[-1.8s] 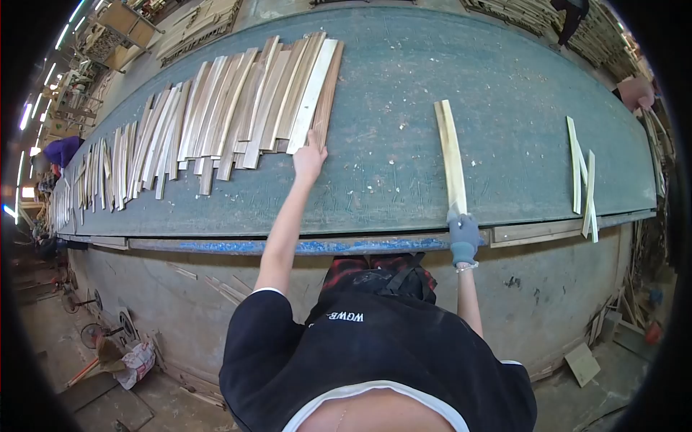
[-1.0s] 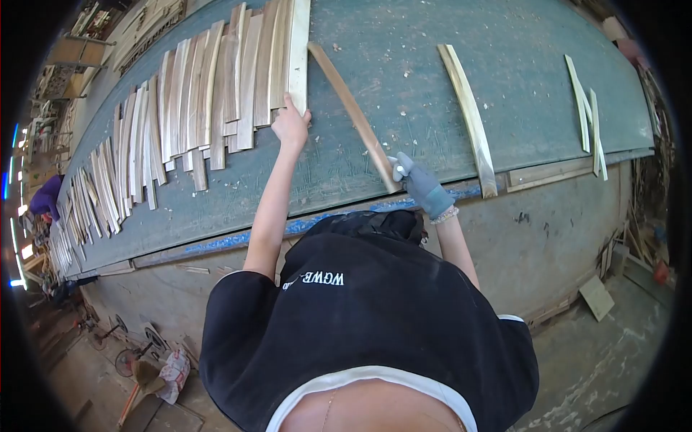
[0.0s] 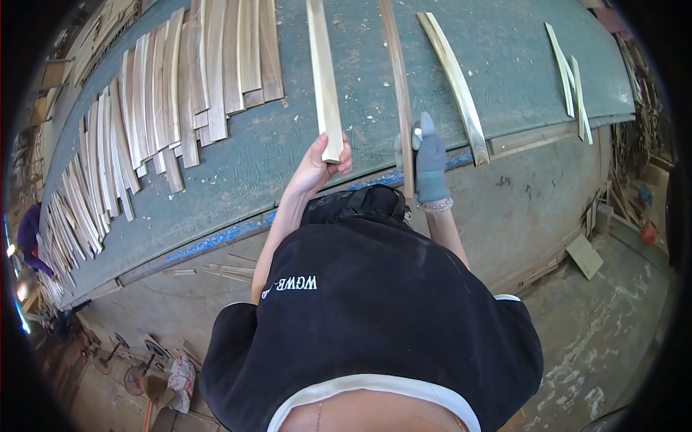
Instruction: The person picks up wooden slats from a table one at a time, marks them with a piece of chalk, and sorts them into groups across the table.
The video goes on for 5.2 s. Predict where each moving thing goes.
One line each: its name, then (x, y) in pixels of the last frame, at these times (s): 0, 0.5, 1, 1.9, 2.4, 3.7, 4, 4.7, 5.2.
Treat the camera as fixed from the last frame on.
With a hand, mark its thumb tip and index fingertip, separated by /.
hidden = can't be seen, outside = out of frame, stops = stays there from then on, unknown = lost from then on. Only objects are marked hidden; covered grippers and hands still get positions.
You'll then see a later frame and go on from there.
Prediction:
reddish-brown slat: (401, 95) (438, 91) (481, 80) stops
cream slat: (324, 81) (349, 80) (351, 90) (431, 69) (449, 96) (418, 72) (447, 69) (451, 81) (451, 81)
olive-brown slat with chalk mark: hidden hidden hidden hidden hidden (265, 22) (266, 31) (305, 67) (311, 78)
piece of white chalk: (417, 134) (394, 125) (375, 118) hidden hidden (430, 105) (414, 101) (355, 90) (349, 109)
left hand: (320, 130)/(346, 142) (353, 143)/(367, 152) (335, 138)/(369, 148) (265, 75)/(242, 60) (251, 79)/(242, 56) (290, 81)/(261, 71) (275, 76)/(282, 80) (322, 127)/(360, 122) (328, 135)/(350, 157)
right hand: (427, 117)/(416, 144) (464, 131)/(463, 138) (377, 104)/(367, 118) (442, 106)/(430, 118) (448, 125)/(436, 133) (435, 95)/(428, 106) (480, 100)/(480, 113) (353, 72)/(356, 93) (348, 95)/(342, 110)

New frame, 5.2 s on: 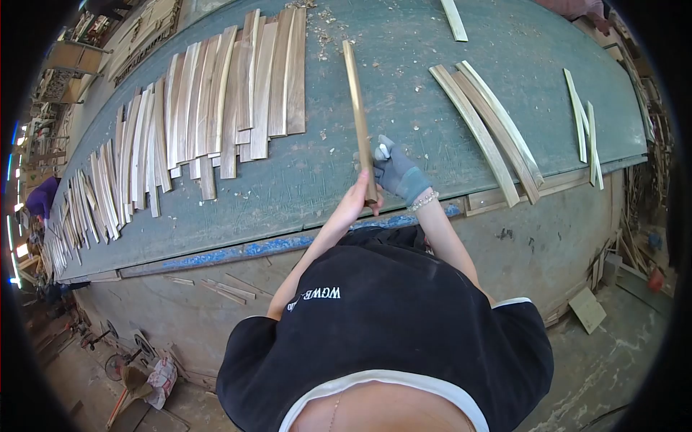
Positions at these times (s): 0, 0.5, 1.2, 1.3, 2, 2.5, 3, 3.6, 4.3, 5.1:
olive-brown slat with chalk mark: (359, 119) (353, 129) (336, 133) (334, 132) (396, 13) outside outside outside outside hidden
tan and cream slat: (296, 70) (296, 70) (296, 70) (296, 70) (293, 59) (303, 89) (372, 111) (466, 122) (463, 130) (463, 130)
two-tone slat with chalk squiggle: hidden hidden hidden hidden (270, 68) (270, 68) (274, 67) (286, 119) (283, 131) (293, 124)
piece of white chalk: (383, 149) (375, 149) (358, 134) (362, 142) (349, 118) (340, 103) hidden hidden (318, 128) (318, 152)
left hand: (363, 170)/(379, 192) (353, 168)/(375, 195) (342, 171)/(372, 199) (341, 170)/(373, 198) (306, 122)/(296, 103) (296, 142)/(286, 120) (283, 122)/(267, 107) (280, 162)/(310, 165) (305, 188)/(314, 191) (311, 182)/(322, 194)
right hand: (382, 137)/(376, 150) (377, 137)/(370, 150) (357, 135)/(370, 145) (366, 139)/(374, 151) (434, 40)/(428, 45) (341, 91)/(331, 104) (397, 140)/(383, 145) (481, 163)/(483, 173) (314, 128)/(328, 131) (323, 143)/(319, 152)

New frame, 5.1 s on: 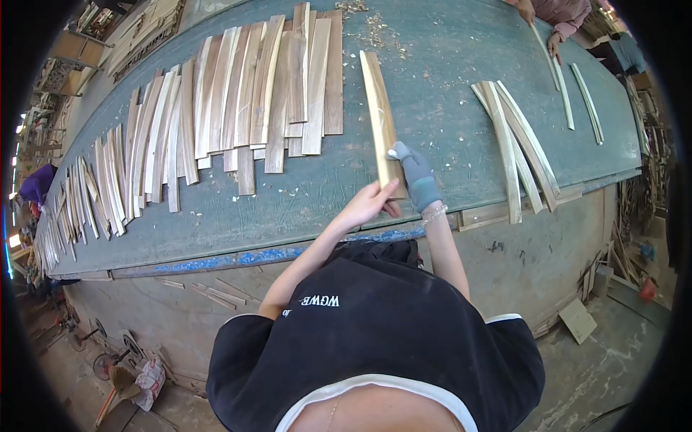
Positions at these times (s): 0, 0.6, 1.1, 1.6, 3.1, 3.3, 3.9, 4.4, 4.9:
two-tone slat with chalk squiggle: (381, 123) (360, 111) (352, 122) (364, 76) (376, 162) (396, 148) (434, 3) stops
light beige slat: hidden hidden hidden hidden (309, 93) (309, 93) (330, 74) (392, 142) (478, 133)
brown slat with pale edge: (299, 63) (299, 63) (299, 63) (299, 63) (299, 63) (299, 63) (299, 63) (299, 63) (296, 82)
piece of white chalk: (393, 153) (365, 176) (393, 175) (400, 162) (387, 191) (402, 189) (454, 55) (428, 159) (382, 144)
left hand: (391, 182)/(394, 195) (347, 163)/(355, 173) (352, 169)/(367, 169) (340, 186)/(348, 163) (379, 224)/(358, 198) (390, 209)/(386, 208) (341, 141)/(334, 136) (319, 113)/(293, 106) (289, 110)/(319, 112)
right hand: (401, 146)/(392, 154) (365, 174)/(374, 176) (401, 176)/(395, 175) (419, 162)/(404, 162) (395, 183)/(397, 185) (409, 181)/(395, 191) (453, 51)/(451, 60) (428, 151)/(413, 162) (494, 174)/(501, 183)

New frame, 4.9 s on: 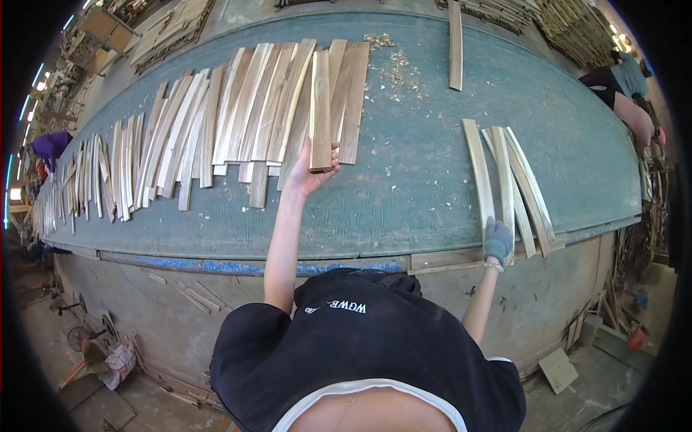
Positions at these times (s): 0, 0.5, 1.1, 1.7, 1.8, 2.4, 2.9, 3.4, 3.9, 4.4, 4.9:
brown slat with pale edge: (320, 110) (311, 138) (375, 161) (402, 181) (402, 186) (393, 194) (397, 192) (403, 100) (422, 55) stops
wide brown slat with chalk mark: (354, 103) (354, 103) (354, 103) (354, 103) (354, 103) (354, 103) (354, 103) (354, 103) (353, 109) (339, 109) (382, 125)
piece of white chalk: (390, 181) (350, 163) (377, 177) (413, 185) (424, 171) (408, 155) (401, 205) (411, 117) (412, 119) (414, 120) (394, 160)
left hand: (311, 137)/(337, 143) (313, 186)/(328, 185) (356, 197)/(378, 216) (388, 216)/(395, 237) (386, 223)/(394, 245) (373, 226)/(391, 252) (377, 220)/(377, 218) (358, 145)/(342, 123) (338, 144)/(345, 143) (326, 142)/(345, 147) (381, 175)/(369, 178)
right hand: (490, 219)/(495, 228) (351, 151)/(340, 164) (384, 165)/(373, 176) (418, 175)/(408, 187) (429, 165)/(423, 173) (407, 154)/(413, 158) (411, 200)/(403, 202) (419, 115)/(410, 119) (434, 99)/(429, 105) (423, 113)/(411, 118) (400, 152)/(391, 164)

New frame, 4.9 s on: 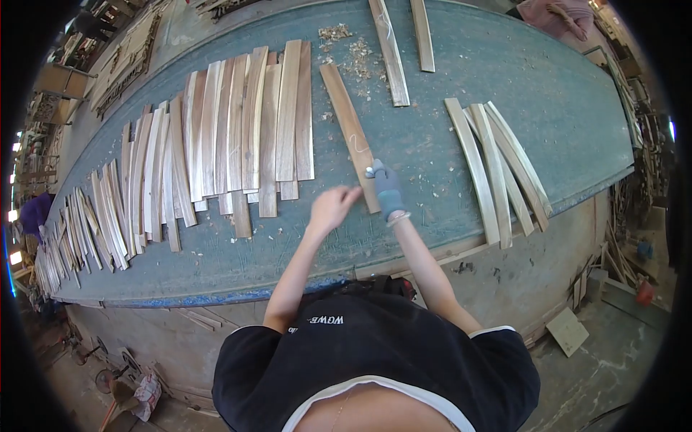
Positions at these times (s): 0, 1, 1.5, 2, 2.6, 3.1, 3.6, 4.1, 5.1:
wide brown slat with chalk mark: (353, 135) (339, 42) stops
yellowish-tan slat: (288, 108) (307, 138) (329, 146) (390, 65) (403, 62) stops
slat with brown and cream faces: (304, 108) (304, 108) (304, 108) (301, 115) (332, 175) (357, 180) (431, 127) (562, 165) (527, 120)
pale yellow slat: hidden hidden hidden hidden hidden (269, 142) (273, 124) (282, 120) (276, 168)
piece of white chalk: (370, 171) (369, 172) (356, 180) hidden hidden (364, 179) hidden hidden (335, 194)
left hand: (359, 192)/(347, 194) (312, 193)/(332, 193) (339, 202)/(339, 209) (312, 169)/(297, 157) (318, 195)/(349, 193) (363, 225)/(369, 232) (274, 189)/(251, 177) (276, 187)/(254, 170) (292, 209)/(305, 217)
right hand: (375, 162)/(369, 174) (368, 161)/(367, 175) (358, 170)/(349, 187) (413, 82)/(411, 92) (412, 74)/(414, 84) (363, 167)/(355, 183) (437, 148)/(429, 157) (562, 194)/(556, 201) (345, 194)/(335, 195)

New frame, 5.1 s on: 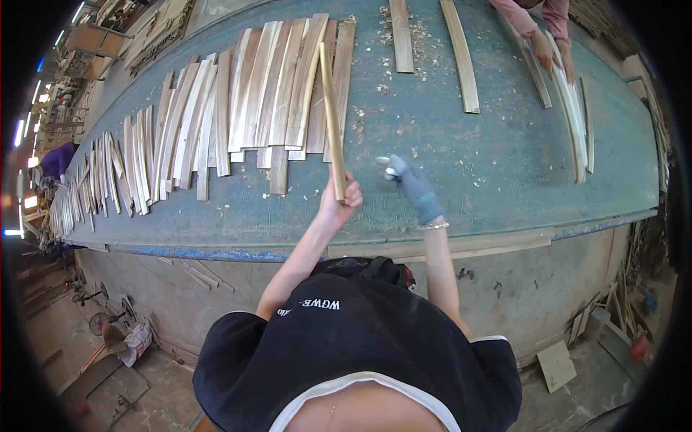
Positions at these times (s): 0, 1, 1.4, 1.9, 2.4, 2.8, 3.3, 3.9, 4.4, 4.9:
pale yellow slat: (332, 121) (455, 216) (455, 216) (455, 216) (455, 216) hidden hidden hidden hidden hidden
golden tan slat: (306, 81) (278, 127) (346, 184) (437, 228) (437, 228) hidden hidden hidden hidden hidden
light brown slat: hidden (274, 90) (274, 90) (270, 78) (246, 61) (240, 61) (266, 90) (351, 183) (345, 228) (413, 217)
cream and brown slat with chalk squiggle: hidden hidden (283, 75) (283, 75) (283, 75) (283, 75) (283, 75) (278, 93) (228, 170) (278, 207)
piece of white chalk: (383, 161) (367, 184) (379, 199) (392, 215) (362, 196) (317, 164) (310, 146) (447, 297) (349, 208) (323, 210)
left hand: (337, 169)/(350, 178) (304, 174)/(315, 184) (281, 157)/(263, 144) (283, 130)/(277, 99) (251, 114)/(251, 102) (245, 100)/(264, 94) (294, 189)/(296, 187) (295, 144)/(295, 138) (239, 199)/(271, 204) (298, 255)/(321, 259)
right hand: (394, 163)/(382, 162) (385, 178)/(371, 177) (380, 219)/(377, 229) (398, 209)/(405, 209) (367, 188)/(370, 190) (318, 157)/(320, 161) (312, 133)/(308, 148) (456, 297)/(448, 299) (347, 199)/(351, 211) (325, 192)/(315, 196)

